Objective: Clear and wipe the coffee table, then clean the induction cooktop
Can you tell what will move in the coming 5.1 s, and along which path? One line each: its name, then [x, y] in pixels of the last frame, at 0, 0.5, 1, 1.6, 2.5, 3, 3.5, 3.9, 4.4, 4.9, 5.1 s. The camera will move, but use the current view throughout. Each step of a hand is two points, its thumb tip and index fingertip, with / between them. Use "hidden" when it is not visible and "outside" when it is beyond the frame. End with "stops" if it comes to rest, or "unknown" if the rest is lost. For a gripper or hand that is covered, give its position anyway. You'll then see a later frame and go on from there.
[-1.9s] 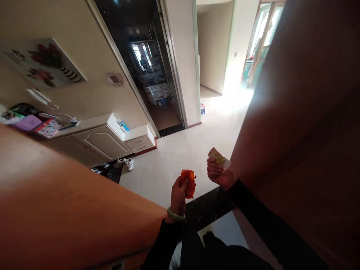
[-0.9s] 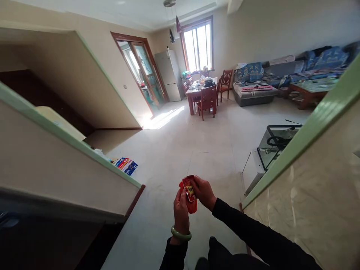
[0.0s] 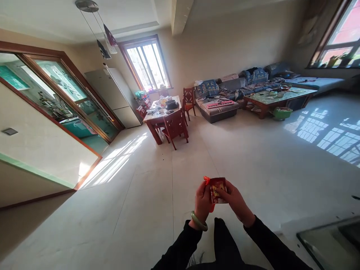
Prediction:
orange-red plastic wrapper: [209, 192] [183, 133] [176, 110] [170, 101] [173, 99] [174, 94] [173, 94] [170, 93] [174, 93] [271, 129] [271, 129]
small red seasoning packet: [218, 191] [189, 136] [189, 110] [176, 103] [176, 97] [175, 102] [173, 105] [173, 105] [173, 105] [173, 105] hidden
yellow patterned tub: hidden [164, 102] [164, 102] [164, 102] [164, 102] [164, 102] [164, 102] [164, 98] [176, 96] [180, 100] [181, 103]
left hand: [211, 184]/[213, 188] [183, 127]/[184, 131] [176, 106]/[177, 110] [169, 99]/[170, 103] [172, 97]/[173, 100] [173, 92]/[174, 95] [171, 93]/[172, 96] [170, 92]/[170, 94] [174, 93]/[173, 94] [180, 98]/[178, 99] [183, 102]/[181, 103]
right hand: [216, 187]/[214, 184] [186, 125]/[185, 130] [185, 102]/[186, 105] [174, 96]/[175, 99] [175, 92]/[175, 95] unknown

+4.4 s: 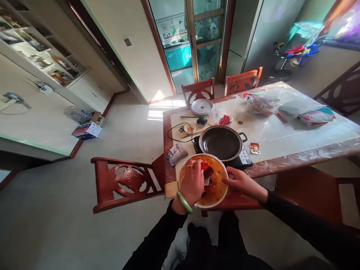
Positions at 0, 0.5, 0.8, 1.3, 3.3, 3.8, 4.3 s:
yellow patterned tub: [204, 181] [137, 219] [139, 215] [83, 262] hidden hidden hidden
left hand: [203, 171]/[205, 162] [119, 223]/[113, 210] [121, 230]/[124, 218] outside unknown
right hand: [220, 178]/[222, 177] [148, 213]/[156, 208] [156, 177]/[162, 172] unknown

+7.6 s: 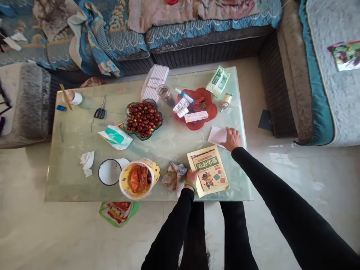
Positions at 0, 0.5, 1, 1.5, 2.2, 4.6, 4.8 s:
pale yellow booklet with red title: hidden [194, 149] [199, 141] [198, 142] [198, 141] [188, 158] [188, 158]
orange cartoon workbook: hidden [211, 163] [215, 155] [214, 155] [215, 151] [213, 167] [213, 167]
white paper sheet: [218, 137] [230, 134] [207, 157] [207, 157] [207, 167] hidden hidden
pale green wet wipes pack: [218, 81] [218, 81] [218, 81] [218, 76] [210, 153] [209, 173] [209, 173]
red flower-shaped tray: [195, 109] [195, 109] [195, 109] [195, 109] [195, 109] [207, 129] [206, 128]
right hand: [220, 142]/[226, 130] [236, 135]/[239, 136] [217, 119]/[219, 109] [212, 86]/[216, 80] [212, 165]/[209, 161] [218, 119]/[222, 110] [222, 104]/[231, 92]

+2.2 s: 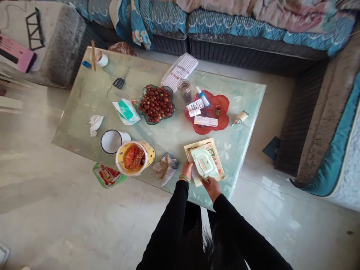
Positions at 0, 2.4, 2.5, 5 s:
pale yellow booklet with red title: [198, 145] [182, 156] [182, 156] [212, 118]
orange cartoon workbook: [209, 160] [201, 174] [201, 174] [215, 136]
white paper sheet: [197, 171] hidden hidden [201, 137]
pale green wet wipes pack: [204, 161] [196, 177] [196, 177] [214, 138]
red flower-shaped tray: [208, 113] [210, 137] stops
left hand: [196, 159]/[194, 160] [207, 144]/[208, 139] [207, 146]/[206, 138] unknown
right hand: [202, 173]/[200, 167] [224, 133]/[232, 126] [234, 119]/[248, 111] [218, 143]/[229, 139]

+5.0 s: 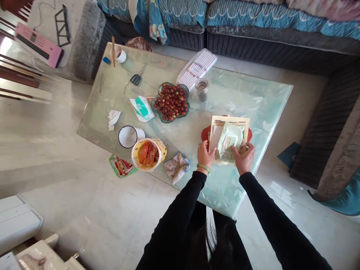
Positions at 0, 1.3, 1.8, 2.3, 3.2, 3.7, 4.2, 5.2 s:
grey cleaning cloth: [177, 167] [250, 144] [272, 101] [225, 151] [205, 186] [237, 137] [271, 86] [217, 128]
pale yellow booklet with red title: [229, 120] [230, 120] [195, 127] [176, 126] [182, 125] [187, 124] [194, 129] [214, 110]
orange cartoon workbook: [232, 140] [229, 142] [212, 150] [198, 149] [198, 155] [207, 153] [214, 153] [228, 136]
white paper sheet: [216, 139] [215, 138] [186, 147] [169, 148] [169, 147] [176, 147] [187, 152] [201, 133]
pale green wet wipes pack: [230, 142] [229, 142] [201, 152] [186, 153] [184, 153] [193, 153] [203, 155] [218, 136]
red flower-shaped tray: [226, 138] [225, 138] [200, 148] [186, 147] [185, 149] [191, 146] [200, 149] [214, 131]
right hand: [234, 147]/[246, 143] [251, 144]/[248, 142] [270, 105]/[270, 101] [231, 155]/[229, 146] [199, 180]/[200, 170] [215, 159]/[212, 150] [259, 94]/[271, 87] unknown

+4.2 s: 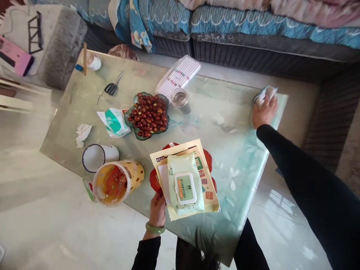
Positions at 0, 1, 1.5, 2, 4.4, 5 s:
grey cleaning cloth: [264, 96] [204, 144] [178, 165] [175, 167] [154, 156] [156, 161]
pale yellow booklet with red title: [172, 151] [196, 127] [210, 130] [223, 134] stops
orange cartoon workbook: [200, 180] [216, 159] [220, 165] [224, 171] stops
white paper sheet: [164, 181] [182, 156] [193, 155] [203, 155] stops
pale green wet wipes pack: [185, 184] [202, 160] [211, 161] [219, 163] stops
red flower-shaped tray: [183, 174] [199, 151] [207, 153] [214, 155] stops
left hand: [168, 192]/[167, 189] [181, 168]/[181, 166] unknown

